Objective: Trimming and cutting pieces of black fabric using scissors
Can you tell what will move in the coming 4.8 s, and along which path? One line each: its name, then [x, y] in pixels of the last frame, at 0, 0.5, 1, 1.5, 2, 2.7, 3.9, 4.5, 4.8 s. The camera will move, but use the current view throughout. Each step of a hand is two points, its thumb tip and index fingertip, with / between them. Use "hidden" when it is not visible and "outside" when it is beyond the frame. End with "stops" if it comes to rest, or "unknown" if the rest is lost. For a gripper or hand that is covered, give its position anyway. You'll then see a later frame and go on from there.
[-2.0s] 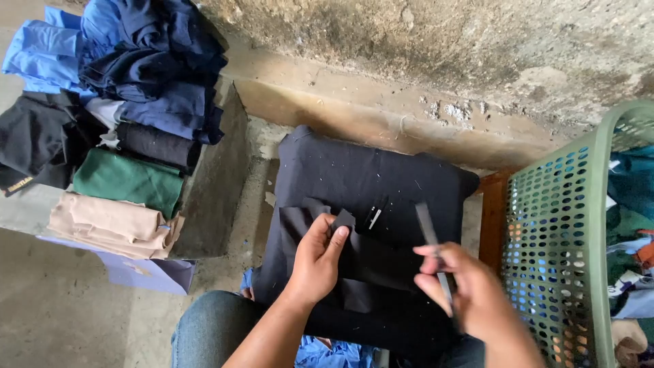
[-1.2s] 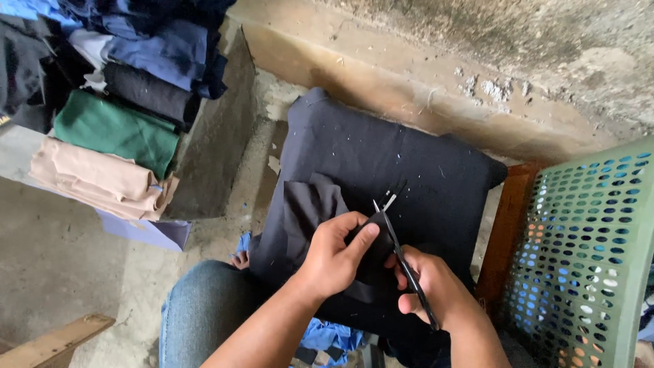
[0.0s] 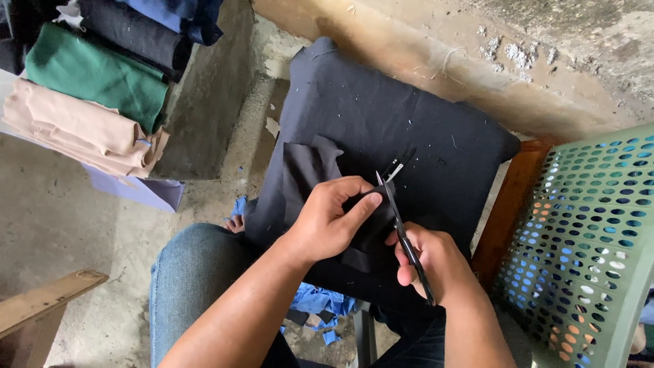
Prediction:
black-handled scissors: [404, 237] [403, 237] [402, 235] [417, 227] [436, 217] [387, 224] [393, 228] [383, 231] [382, 231]
left hand: [378, 194]/[373, 208] [376, 192]/[369, 207] [375, 189]/[367, 207] [372, 189]/[369, 202] [384, 196]/[388, 211] [361, 186]/[363, 192] [368, 187]/[367, 199] [368, 191]/[366, 192] [368, 191]/[365, 192]
right hand: [395, 269]/[391, 250] [400, 263]/[392, 252] [396, 258]/[398, 256] [415, 258]/[399, 240] [388, 227]/[407, 210] [358, 239]/[370, 243] [380, 255]/[377, 240] [369, 258]/[368, 252] [367, 257]/[366, 249]

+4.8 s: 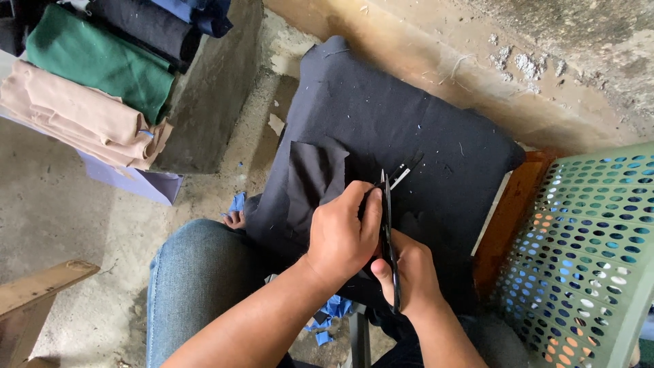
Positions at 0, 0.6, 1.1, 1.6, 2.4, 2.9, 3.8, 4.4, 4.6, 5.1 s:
right hand: [374, 263]/[370, 254] [373, 261]/[369, 248] [373, 262]/[374, 253] [388, 270]/[389, 253] [381, 265]/[376, 244] [380, 266]/[378, 251] [376, 259]/[375, 242] [390, 275]/[393, 256] [387, 272]/[391, 257] [382, 264]/[388, 254]

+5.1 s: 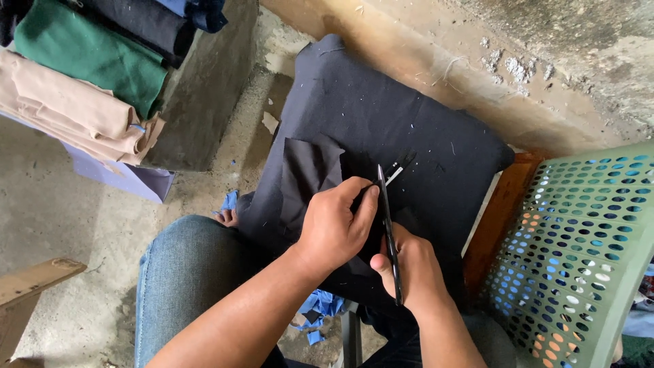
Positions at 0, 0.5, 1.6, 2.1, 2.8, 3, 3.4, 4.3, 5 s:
black-handled scissors: [389, 233] [442, 218] [462, 223] [468, 225] [413, 249] [418, 248] [413, 254] [405, 246] [402, 245]
black fabric piece: [325, 188] [331, 191] [351, 203] [353, 197] stops
left hand: [375, 191]/[373, 193] [383, 200]/[387, 205] [389, 213]/[370, 182] [382, 214]/[404, 211] [379, 200]/[379, 179] [376, 196]/[374, 177] [378, 199]/[376, 183] [379, 204]/[372, 176] [377, 203]/[368, 173]
right hand: [375, 260]/[381, 251] [394, 243]/[414, 224] [406, 222]/[421, 216] [407, 223]/[426, 219] [418, 286]/[390, 253] [423, 290]/[399, 262] [418, 295]/[396, 268] [381, 276]/[397, 264] [402, 271]/[399, 266]

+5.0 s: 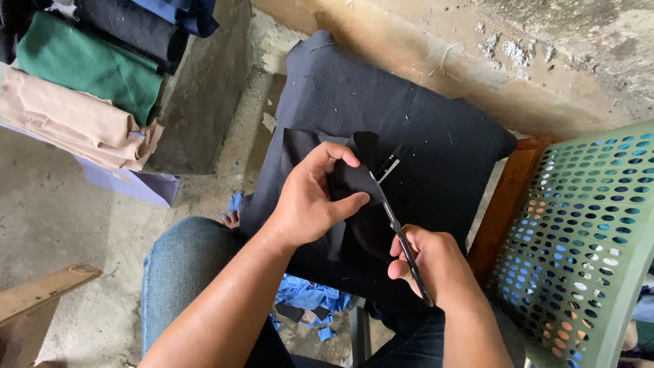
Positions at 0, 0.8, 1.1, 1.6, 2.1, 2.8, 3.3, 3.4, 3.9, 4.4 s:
black-handled scissors: [400, 237] [420, 217] [450, 215] [425, 211] [437, 204] [456, 219] [448, 218] [448, 219] [430, 221] [411, 225]
black fabric piece: [344, 192] [343, 196] [352, 193] [349, 199] [359, 209] [366, 214] [362, 216] [362, 218] [358, 220] [351, 212]
left hand: [367, 196]/[356, 166] [357, 172]/[357, 166] [370, 189]/[355, 143] [360, 180]/[351, 171] [367, 186]/[358, 179] [376, 187]/[376, 188] [388, 206]/[378, 189] [388, 200]/[381, 193] [376, 196]/[377, 203] [366, 178]/[367, 187]
right hand: [401, 264]/[396, 258] [399, 246]/[399, 224] [412, 211]/[423, 209] [392, 218]/[403, 204] [392, 213]/[395, 206] [402, 232]/[424, 221] [401, 225]/[416, 214] [405, 224]/[421, 216] [403, 244]/[414, 220] [380, 256]/[423, 239]

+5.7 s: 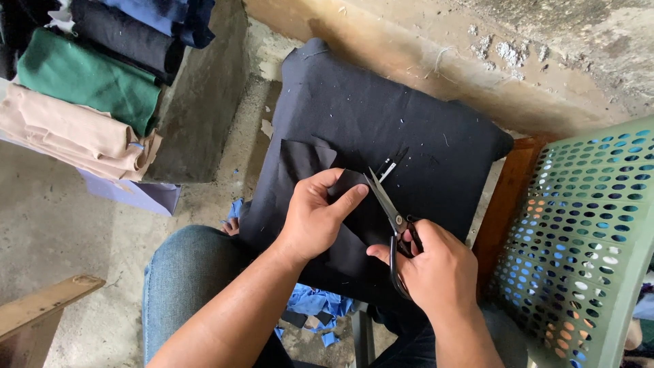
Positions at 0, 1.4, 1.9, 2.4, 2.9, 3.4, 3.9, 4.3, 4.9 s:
black-handled scissors: [399, 225] [434, 218] [439, 217] [436, 224] [408, 224] [396, 223] stops
black fabric piece: [342, 215] [341, 209] [353, 215] [356, 222] [349, 224] stops
left hand: [364, 186]/[357, 200] [378, 220]/[383, 220] [378, 223]/[382, 221] [377, 211]/[377, 201] [367, 202]/[360, 173] [372, 208]/[366, 176] [374, 209]/[367, 175] [372, 210]/[365, 174] [369, 203]/[359, 174]
right hand: [368, 252]/[416, 251] [402, 228]/[414, 214] [397, 221]/[408, 205] [389, 222]/[405, 209] [376, 268]/[398, 219] [364, 265]/[402, 225] [362, 262]/[403, 226] [357, 253]/[402, 226] [359, 242]/[406, 229]

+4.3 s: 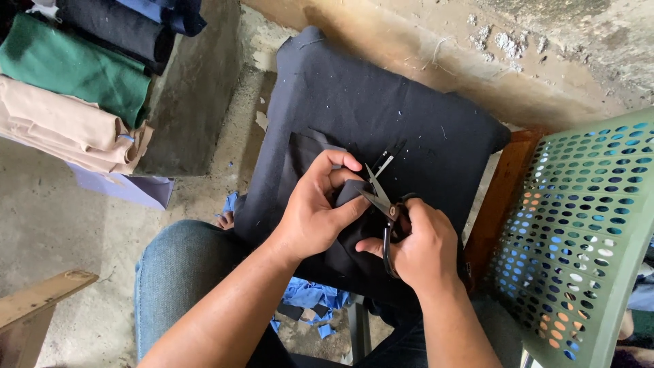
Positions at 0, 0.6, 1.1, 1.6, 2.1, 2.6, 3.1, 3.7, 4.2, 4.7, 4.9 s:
black-handled scissors: [392, 215] [392, 213] [391, 212] [423, 207] [438, 223] [480, 262] [511, 311] [500, 315] [437, 351] [382, 325] [370, 323]
black fabric piece: [344, 217] [344, 217] [344, 218] [357, 216] [356, 215] [342, 240] [341, 271] [347, 279] [362, 323] [318, 319] [303, 310]
left hand: [370, 204]/[363, 167] [367, 197]/[357, 168] [366, 195]/[356, 166] [367, 186]/[364, 169] [313, 160]/[315, 153] [221, 192]/[217, 186] [203, 224]/[199, 221] [256, 264]/[238, 261] outside [263, 292]/[269, 302] [236, 276]/[245, 286]
right hand: [354, 247]/[400, 220] [356, 237]/[403, 223] [357, 234]/[402, 224] [391, 256]/[400, 215] [405, 236]/[422, 222] [431, 266]/[461, 257] [444, 297]/[475, 302] [440, 301]/[466, 303] [392, 357]/[414, 364] [362, 350]/[379, 341] [341, 339]/[359, 324]

